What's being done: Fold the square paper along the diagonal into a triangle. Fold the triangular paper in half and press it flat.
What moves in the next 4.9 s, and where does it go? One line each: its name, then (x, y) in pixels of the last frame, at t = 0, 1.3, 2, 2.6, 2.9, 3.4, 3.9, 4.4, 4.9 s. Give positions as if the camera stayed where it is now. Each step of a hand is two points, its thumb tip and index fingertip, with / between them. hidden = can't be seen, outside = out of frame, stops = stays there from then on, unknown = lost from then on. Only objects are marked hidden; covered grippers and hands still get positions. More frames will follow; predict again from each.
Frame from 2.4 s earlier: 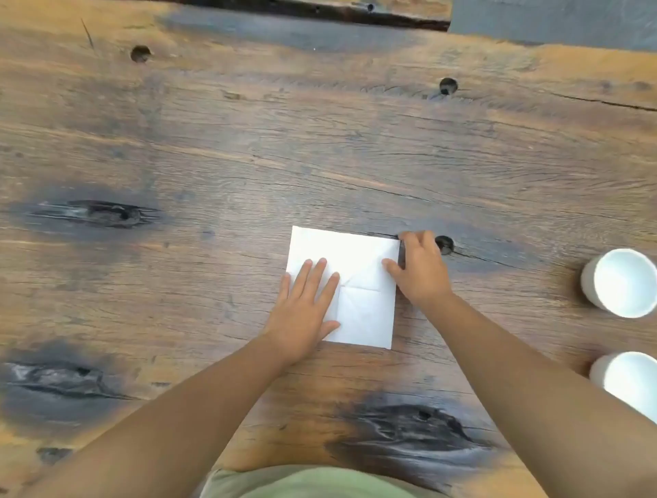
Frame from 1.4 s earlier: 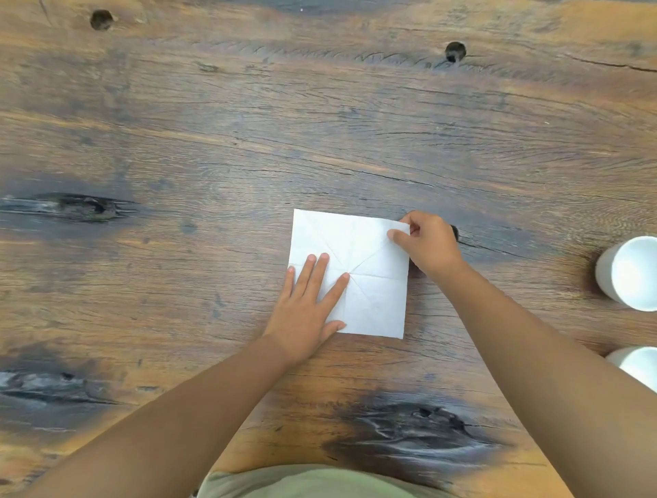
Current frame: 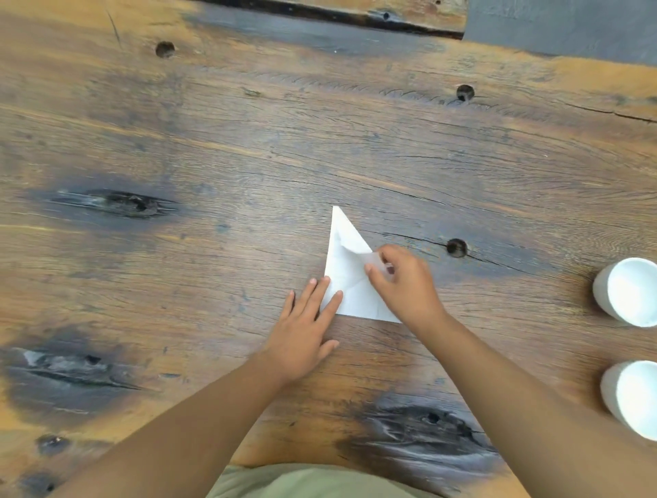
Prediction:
white paper napkin: (354, 275) (352, 277) (362, 290) (365, 292) stops
left hand: (337, 340)/(338, 291) (348, 286)/(338, 274) (350, 322)/(340, 270) (353, 333)/(339, 278) (369, 331)/(356, 271) (365, 332)/(361, 270) stops
right hand: (369, 267)/(371, 269) (368, 318)/(378, 293) (370, 312)/(391, 279) (373, 315)/(393, 271) (364, 327)/(376, 274) (369, 326)/(375, 273) (370, 319)/(379, 273) (418, 313)/(436, 271) (421, 309)/(433, 272)

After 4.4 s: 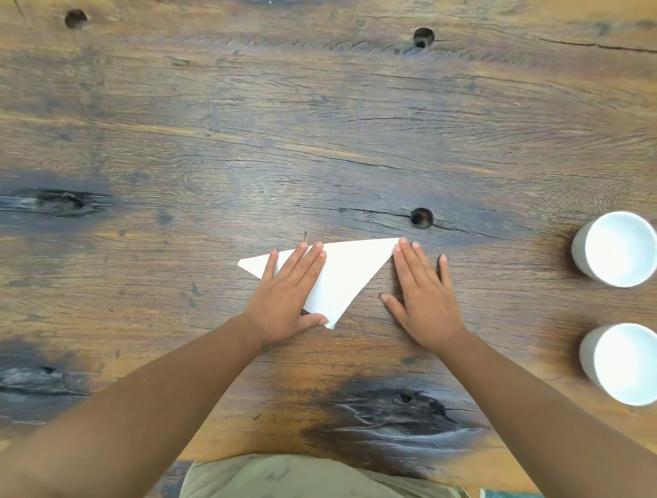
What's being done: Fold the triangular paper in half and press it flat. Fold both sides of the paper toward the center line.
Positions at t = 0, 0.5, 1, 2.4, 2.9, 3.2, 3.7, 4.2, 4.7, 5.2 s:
white paper napkin: (331, 274) (327, 275) (323, 274) (319, 271) (328, 270) (329, 270) (327, 275) (324, 276) (325, 272) (295, 264)
left hand: (327, 319)/(320, 251) (327, 318)/(321, 253) (325, 307)/(315, 247) (275, 305)/(246, 260) (322, 298)/(306, 247) (324, 303)/(316, 252) (325, 303)/(318, 253) (324, 303)/(318, 253) (324, 304)/(318, 254) (285, 309)/(275, 259)
right hand: (384, 292)/(400, 246) (386, 287)/(398, 246) (326, 296)/(328, 246) (326, 295)/(327, 247) (356, 271)/(366, 229) (364, 273)/(382, 229) (352, 262)/(376, 267) (370, 276)/(366, 278) (369, 248)/(360, 243) (293, 300)/(282, 284)

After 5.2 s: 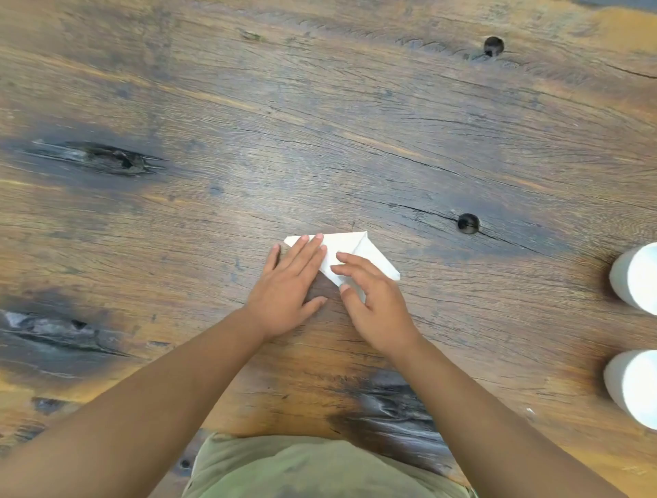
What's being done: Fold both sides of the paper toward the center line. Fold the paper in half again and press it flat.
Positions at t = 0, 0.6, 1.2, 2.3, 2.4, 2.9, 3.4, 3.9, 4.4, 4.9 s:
white paper napkin: (344, 252) (332, 255) (332, 252) (360, 263) (358, 264) (355, 268) (365, 264) (366, 264) (375, 268) (373, 267)
left hand: (325, 295)/(321, 244) (286, 290)/(289, 253) (302, 275)/(300, 249) (353, 299)/(349, 242) (356, 303)/(354, 237) (356, 304)/(353, 241) (356, 304)/(353, 240) (360, 306)/(354, 238) (379, 289)/(379, 232) (366, 289)/(366, 232)
right hand: (343, 287)/(331, 269) (313, 306)/(298, 300) (341, 302)/(330, 285) (363, 285)/(376, 243) (358, 280)/(372, 234) (350, 277)/(368, 236) (375, 297)/(395, 256) (378, 302)/(396, 260) stops

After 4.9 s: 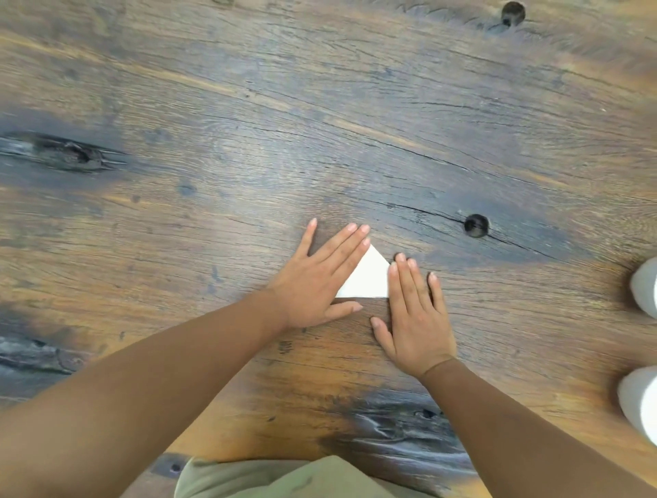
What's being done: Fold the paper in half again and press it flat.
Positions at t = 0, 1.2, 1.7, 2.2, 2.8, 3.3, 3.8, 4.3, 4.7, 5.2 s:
white paper napkin: (369, 275) (358, 271) (361, 273) (357, 270) (341, 270) (328, 272) (331, 270) (347, 286) (359, 277) (360, 277)
left hand: (361, 301)/(362, 237) (339, 314)/(327, 256) (330, 297)/(338, 258) (334, 318)/(350, 273) (323, 322)/(338, 273) (282, 346)/(286, 298) (264, 301)/(282, 273) (297, 285)/(332, 254) (295, 334)/(312, 289) (307, 334)/(315, 304)
right hand: (376, 312)/(397, 266) (374, 312)/(395, 266) (397, 278)/(401, 261) (380, 280)/(401, 266) (341, 319)/(350, 271) (331, 323)/(325, 271) (321, 329)/(307, 280) (348, 365)/(328, 319) (385, 341)/(384, 290) (388, 329)/(392, 287)

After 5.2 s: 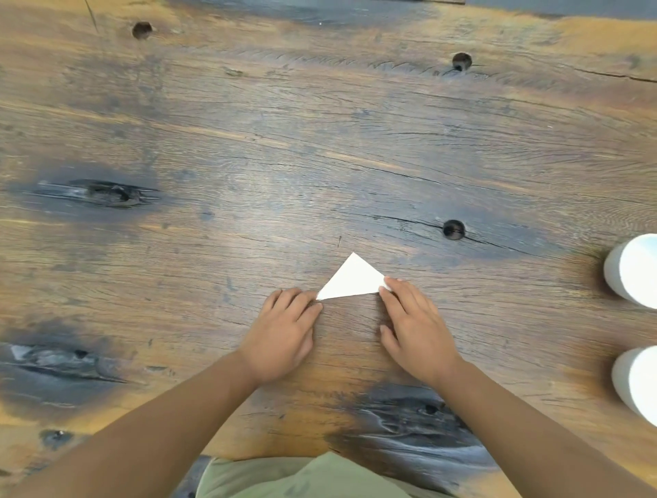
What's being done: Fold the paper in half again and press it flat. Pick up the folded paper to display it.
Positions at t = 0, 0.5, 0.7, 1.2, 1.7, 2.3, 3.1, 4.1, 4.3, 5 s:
white paper napkin: (354, 279) (352, 284) (350, 283) (351, 281) (358, 280) (371, 284) (360, 279) (356, 279) (355, 278) (359, 284)
left hand: (310, 332)/(316, 306) (350, 302)/(346, 263) (347, 306)/(343, 265) (346, 309)/(343, 265) (344, 308)/(341, 265) (369, 301)/(372, 259) (351, 299)/(346, 258) (336, 320)/(330, 274) (343, 294)/(335, 266) (349, 281)/(340, 281)
right hand: (383, 325)/(384, 288) (349, 299)/(357, 256) (350, 301)/(360, 258) (353, 302)/(361, 259) (374, 312)/(384, 268) (374, 312)/(385, 268) (376, 311)/(385, 267) (374, 310)/(384, 269) (373, 299)/(378, 265) (364, 274)/(367, 254)

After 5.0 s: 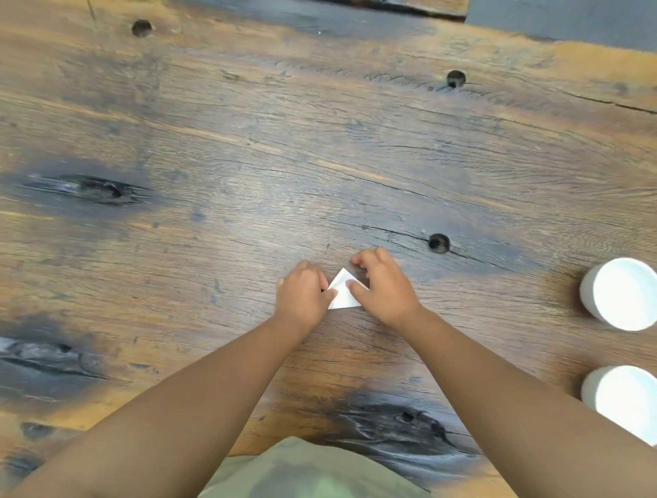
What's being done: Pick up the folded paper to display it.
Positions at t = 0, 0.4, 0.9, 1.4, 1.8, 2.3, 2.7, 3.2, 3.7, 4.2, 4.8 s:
white paper napkin: (344, 292) (352, 292) (383, 297) hidden hidden hidden hidden hidden hidden outside (570, 318)
left hand: (334, 289)/(325, 288) (341, 296)/(330, 291) (348, 293)/(343, 287) unknown
right hand: (349, 282)/(353, 263) (354, 299)/(351, 282) (405, 303)/(396, 307) unknown

